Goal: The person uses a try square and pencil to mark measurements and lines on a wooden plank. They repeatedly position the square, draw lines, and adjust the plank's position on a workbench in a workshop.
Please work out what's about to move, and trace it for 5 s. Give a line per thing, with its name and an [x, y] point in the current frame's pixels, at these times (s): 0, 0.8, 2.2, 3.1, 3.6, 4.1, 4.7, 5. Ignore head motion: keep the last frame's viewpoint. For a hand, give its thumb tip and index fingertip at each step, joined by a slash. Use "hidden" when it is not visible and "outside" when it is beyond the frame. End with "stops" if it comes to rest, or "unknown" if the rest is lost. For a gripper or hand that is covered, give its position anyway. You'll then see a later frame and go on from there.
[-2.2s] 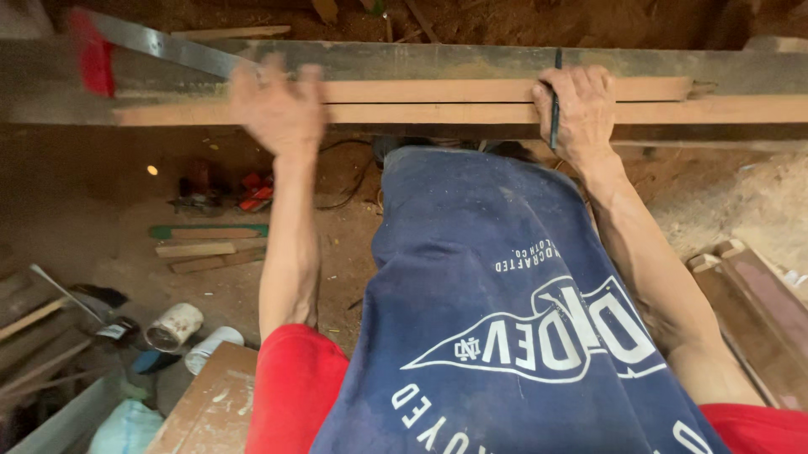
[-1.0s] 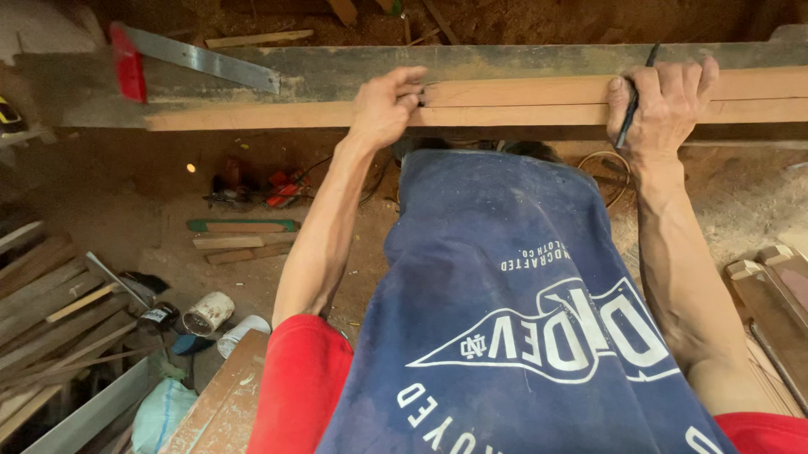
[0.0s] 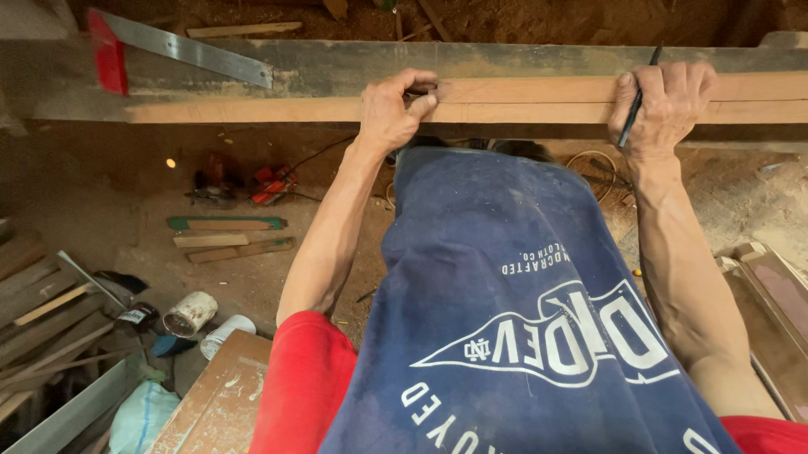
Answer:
short wooden plank with green edge: [638, 88] [683, 93] [644, 117] [773, 59] [770, 42] outside [785, 35] [745, 28]
black pencil: [638, 100] [789, 119] [726, 123] outside outside outside hidden hidden
left hand: [431, 98]/[434, 79] [426, 86]/[413, 97] [585, 168]/[583, 109] [709, 97]/[621, 71] [654, 106]/[647, 49] [667, 49]/[710, 13] [665, 29]/[711, 6] [651, 34]/[695, 4]
right hand: [634, 85]/[637, 86] [792, 93]/[797, 78] [723, 106]/[738, 95] outside outside outside outside outside

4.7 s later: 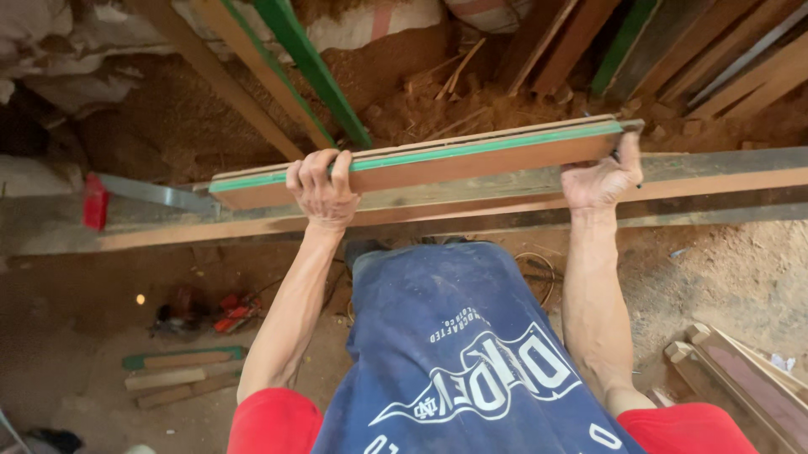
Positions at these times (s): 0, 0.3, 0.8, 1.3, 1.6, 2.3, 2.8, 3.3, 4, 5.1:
short wooden plank with green edge: [423, 160] [430, 157] [439, 161] [434, 168] [435, 181] [431, 183] [415, 186] [380, 197] [384, 206] [377, 209]
black pencil: hidden hidden hidden hidden [633, 175] [635, 190] [627, 192] [598, 186] [541, 184] [537, 197]
left hand: [347, 163]/[346, 150] [353, 166]/[354, 149] [368, 165]/[369, 149] [376, 198]/[398, 151] [386, 214]/[380, 193] [403, 186]/[375, 194] [395, 202]/[357, 189] [375, 214]/[351, 194] [362, 224]/[378, 196] [386, 227]/[385, 204]
right hand: [637, 136]/[609, 114] [639, 117]/[613, 93] [626, 124]/[600, 97] [659, 137]/[623, 117] [624, 130]/[608, 125] [627, 150]/[596, 147] [611, 159]/[605, 150] [583, 161]/[587, 155] [534, 169]/[541, 178] [527, 180]/[528, 176]

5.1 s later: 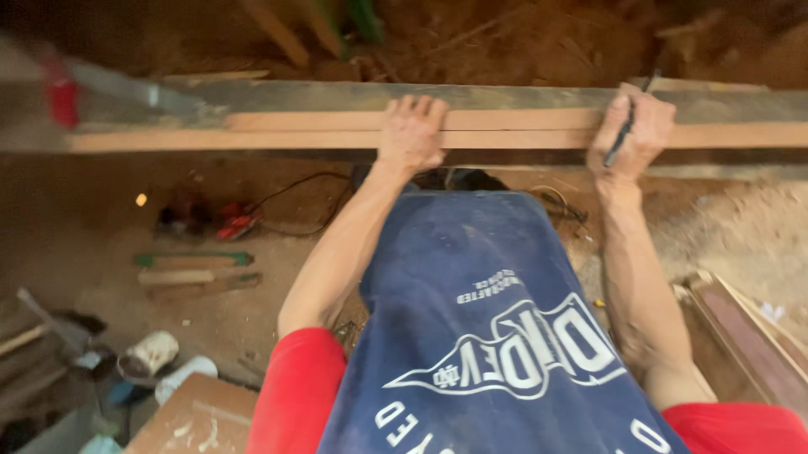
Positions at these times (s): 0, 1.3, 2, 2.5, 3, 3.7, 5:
short wooden plank with green edge: [429, 121] [442, 139] [486, 128] [437, 117] [452, 114] [465, 118] [454, 133]
try square with red handle: [101, 86] [101, 86] [113, 33] [529, 5] [615, 96] [624, 125] [526, 116]
black pencil: [629, 122] [239, 142] [174, 39] [579, 106] [663, 116] [715, 137] [550, 192]
left hand: [434, 144]/[438, 116] [449, 156]/[444, 129] [506, 151]/[507, 106] [476, 137]/[479, 106] [473, 146]/[488, 108] [498, 153]/[501, 103] [521, 200]/[518, 172]
right hand: [623, 100]/[622, 95] [245, 153]/[240, 134] [219, 62]/[209, 27] [565, 98]/[579, 91] [600, 117]/[640, 110] [633, 140]/[687, 131] [523, 189]/[521, 186]

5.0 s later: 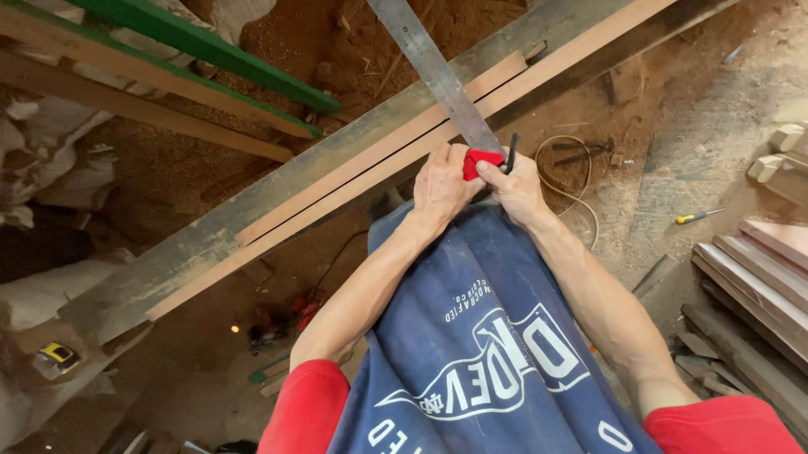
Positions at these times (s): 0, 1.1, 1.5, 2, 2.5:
try square with red handle: [448, 95] [472, 98] [472, 98] [472, 96] [479, 100]
black pencil: [510, 155] [511, 153] [512, 152] [523, 146] [555, 126]
left hand: [485, 176]/[468, 152] [462, 176]/[478, 135] [462, 175]/[478, 133] [463, 176]/[479, 133] [464, 179]/[480, 140]
right hand: [480, 165]/[480, 162] [483, 150]/[484, 155] [484, 150]/[485, 153] [496, 147]/[494, 148] [552, 119]/[547, 118]

